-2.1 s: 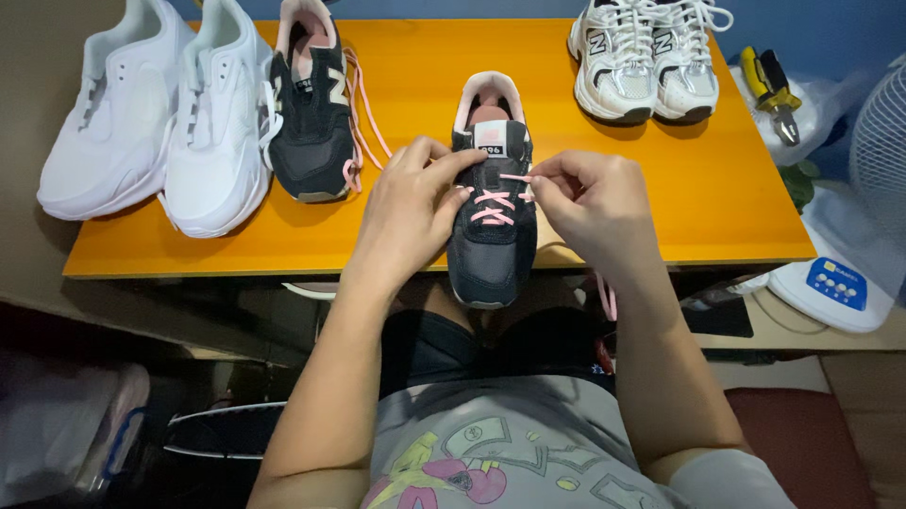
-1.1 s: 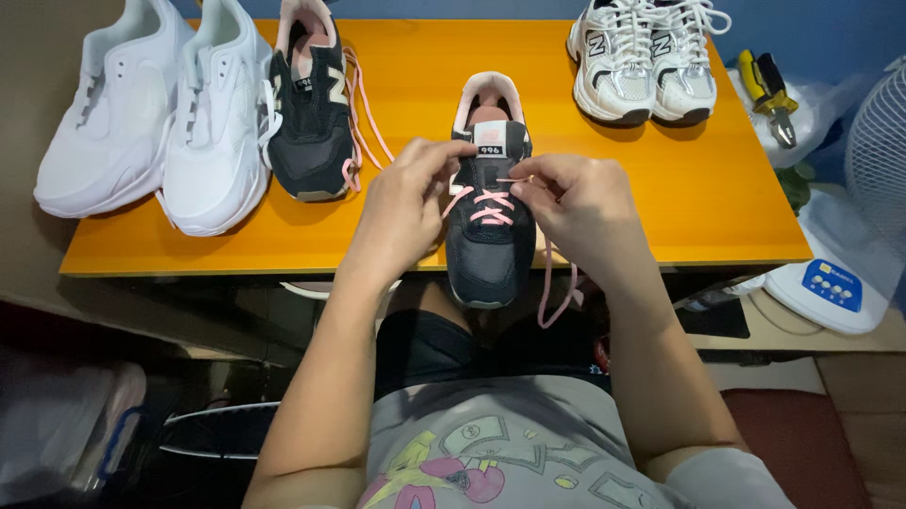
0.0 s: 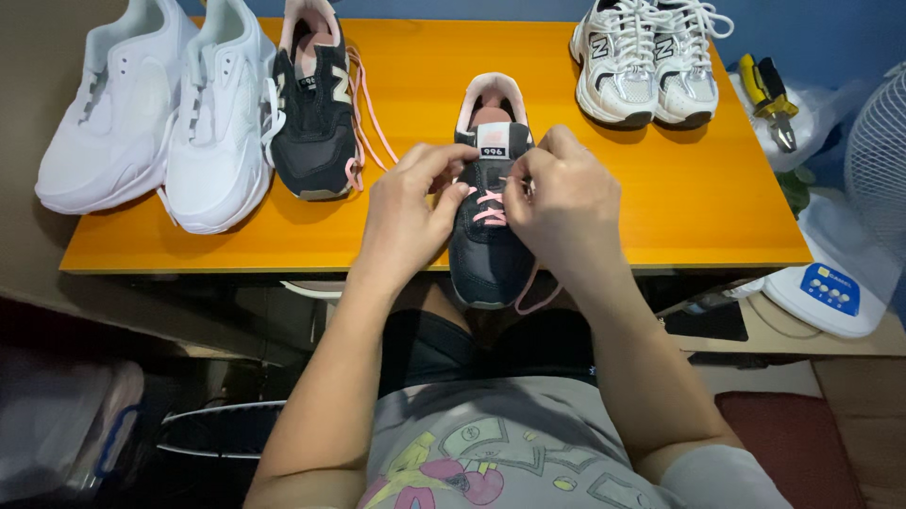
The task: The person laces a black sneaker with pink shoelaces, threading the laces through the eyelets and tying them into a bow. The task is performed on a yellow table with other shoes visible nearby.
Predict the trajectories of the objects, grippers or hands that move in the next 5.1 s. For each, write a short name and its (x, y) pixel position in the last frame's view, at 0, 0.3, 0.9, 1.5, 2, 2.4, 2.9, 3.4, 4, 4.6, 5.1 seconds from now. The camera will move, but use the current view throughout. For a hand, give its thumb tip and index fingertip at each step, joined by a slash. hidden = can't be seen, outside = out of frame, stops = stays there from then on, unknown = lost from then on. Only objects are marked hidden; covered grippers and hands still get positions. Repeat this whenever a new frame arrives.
pink shoelace: (491, 208) (491, 208) (493, 209) (494, 209) (490, 209) (488, 209) (489, 204) (484, 198) stops
left hand: (464, 190)/(471, 156) (478, 189)/(483, 161) (480, 186)/(479, 167) (463, 180)/(468, 159) (457, 183)/(472, 158) (470, 180)/(460, 175) (470, 172)/(462, 171) (368, 74)/(360, 74) (16, 115)/(14, 103) (297, 105)/(289, 91) (461, 166)/(439, 169)
right hand: (513, 176)/(520, 180) (509, 181)/(517, 182) (502, 184)/(506, 179) (503, 190)/(500, 179) (497, 187)/(497, 180) (492, 183)/(493, 179) (489, 219)/(498, 164) (481, 223)/(501, 166) (524, 189)/(514, 178) (506, 189)/(506, 185) (501, 173)/(503, 174)

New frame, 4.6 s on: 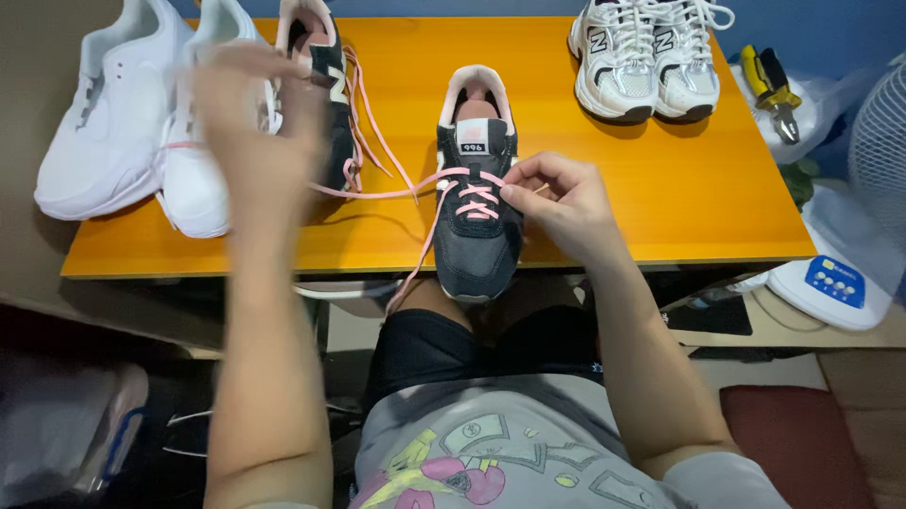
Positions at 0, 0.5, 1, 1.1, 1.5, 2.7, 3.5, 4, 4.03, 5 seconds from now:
left hand: (295, 108)/(286, 94) (460, 166)/(438, 169) (418, 137)/(410, 167) (392, 119)/(394, 151) (455, 193)/(448, 209) (463, 205)/(466, 190) (475, 187)/(487, 153) (429, 164)/(460, 123) (429, 168)/(462, 125) (443, 181)/(448, 146)
right hand: (506, 188)/(507, 184) (501, 173)/(503, 173) (496, 164)/(504, 157) (498, 161)/(505, 156) (484, 179)/(475, 181) (474, 213)/(465, 209) (500, 195)/(491, 184) (500, 161)/(504, 154) (496, 165)/(499, 156) (480, 172)/(476, 165)

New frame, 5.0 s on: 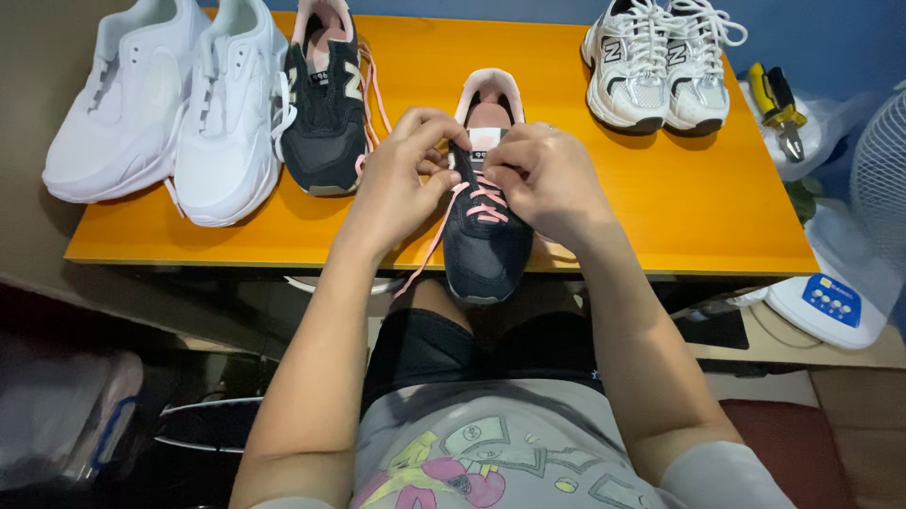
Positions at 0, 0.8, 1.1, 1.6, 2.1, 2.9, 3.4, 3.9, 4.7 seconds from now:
black sneaker with pink lining: (487, 191) (486, 191) (488, 190) (489, 190) (488, 189) (503, 203) stops
pink shoelace: (487, 202) (485, 202) (488, 200) (488, 200) (486, 202) (512, 215) (512, 215) (512, 215) (506, 209)
left hand: (456, 180)/(463, 145) (459, 173)/(456, 154) (419, 138)/(417, 136) (30, 98)/(62, 89) outside (503, 141)/(490, 142) (512, 146)/(495, 152) (514, 137)/(498, 133) (471, 197)/(458, 197)
right hand: (493, 173)/(490, 166) (476, 172)/(475, 164) (496, 183)/(484, 150) (511, 179)/(500, 145) (497, 160)/(509, 137) (511, 169)/(522, 140) (468, 262)/(555, 142) (469, 257)/(553, 147) (480, 235)/(557, 146)

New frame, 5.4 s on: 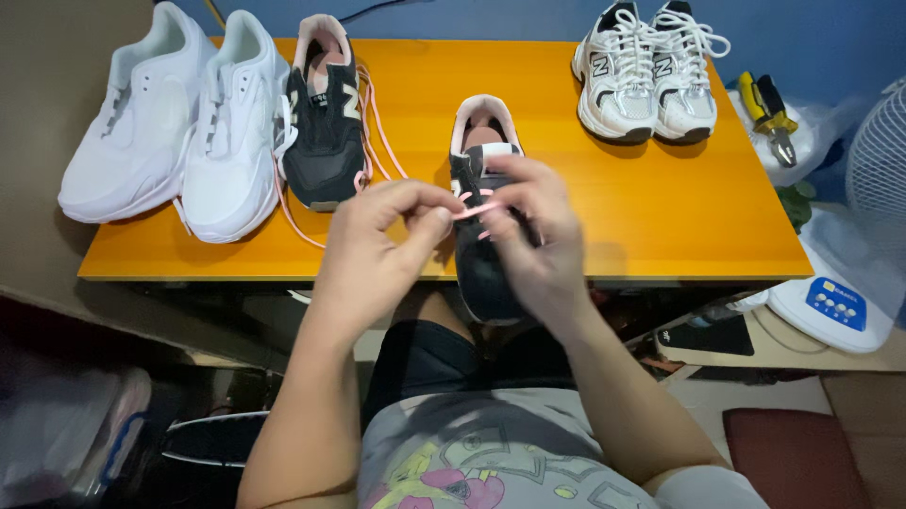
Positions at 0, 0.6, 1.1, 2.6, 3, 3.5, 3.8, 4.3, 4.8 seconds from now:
pink shoelace: (477, 211) (496, 214) (494, 216) (496, 220) (496, 221) (499, 219) (499, 220) (495, 219) (491, 223)
left hand: (443, 211)/(449, 204) (89, 230)/(110, 228) (20, 286)/(28, 272) (476, 198)/(467, 203) (482, 195)/(469, 196) (481, 197)/(471, 196) (489, 192)/(475, 190) (484, 192)/(473, 192) (479, 196)/(475, 194)
right hand: (485, 214)/(489, 205) (537, 185)/(538, 188) (524, 201)/(528, 188) (512, 206)/(518, 192) (514, 205)/(515, 193) (533, 199)/(529, 175) (526, 202)/(532, 175) (506, 215)/(526, 180) (493, 218)/(570, 150)

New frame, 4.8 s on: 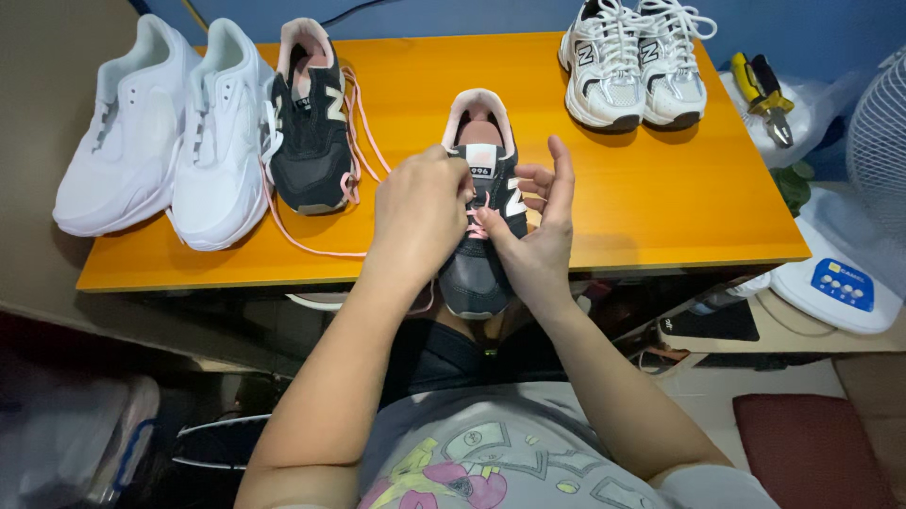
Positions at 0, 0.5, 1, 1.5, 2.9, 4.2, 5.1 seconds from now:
left hand: (464, 193)/(460, 191) (469, 192)/(464, 191) (471, 193)/(464, 197) (482, 204)/(476, 201) (482, 198)/(477, 198) (468, 201)/(461, 197) (462, 195)/(457, 195)
right hand: (480, 214)/(553, 142) (484, 213)/(518, 161) (498, 206)/(500, 188) (502, 206)/(502, 185) (495, 207)/(501, 194) (491, 176)/(471, 140) (491, 209)/(472, 163)

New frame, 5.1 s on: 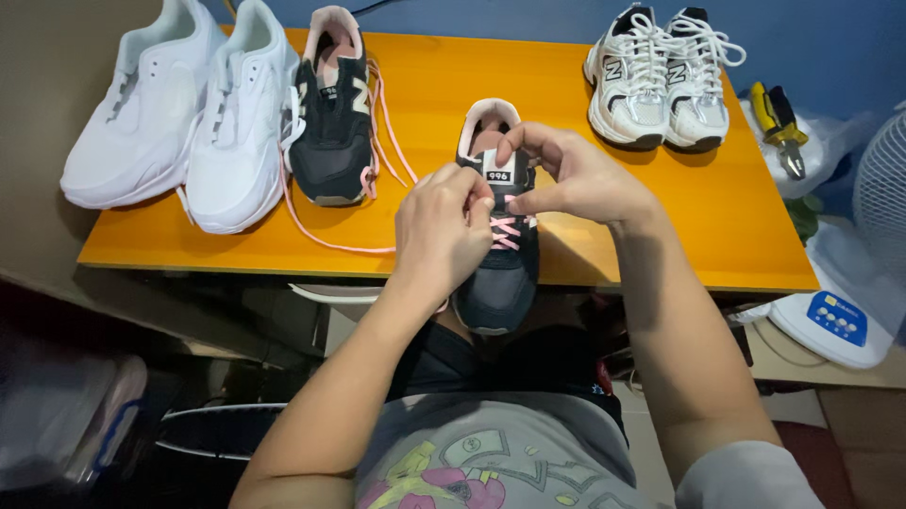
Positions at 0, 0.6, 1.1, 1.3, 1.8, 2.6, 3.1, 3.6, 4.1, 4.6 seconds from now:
left hand: (487, 200)/(482, 199) (485, 201)/(480, 200) (489, 205)/(480, 204) (490, 202)/(482, 205) (490, 203)/(482, 204) (470, 221)/(456, 210) (469, 194)/(464, 196) (462, 190)/(461, 173) (468, 209)/(455, 214) (447, 186)/(441, 185)
right hand: (515, 216)/(500, 168) (512, 208)/(500, 167) (514, 209)/(517, 191) (521, 218)/(522, 197) (517, 206)/(523, 194) (670, 142)/(679, 139) (541, 191)/(543, 181) (687, 129)/(689, 121) (540, 167)/(534, 148) (565, 146)/(553, 150)

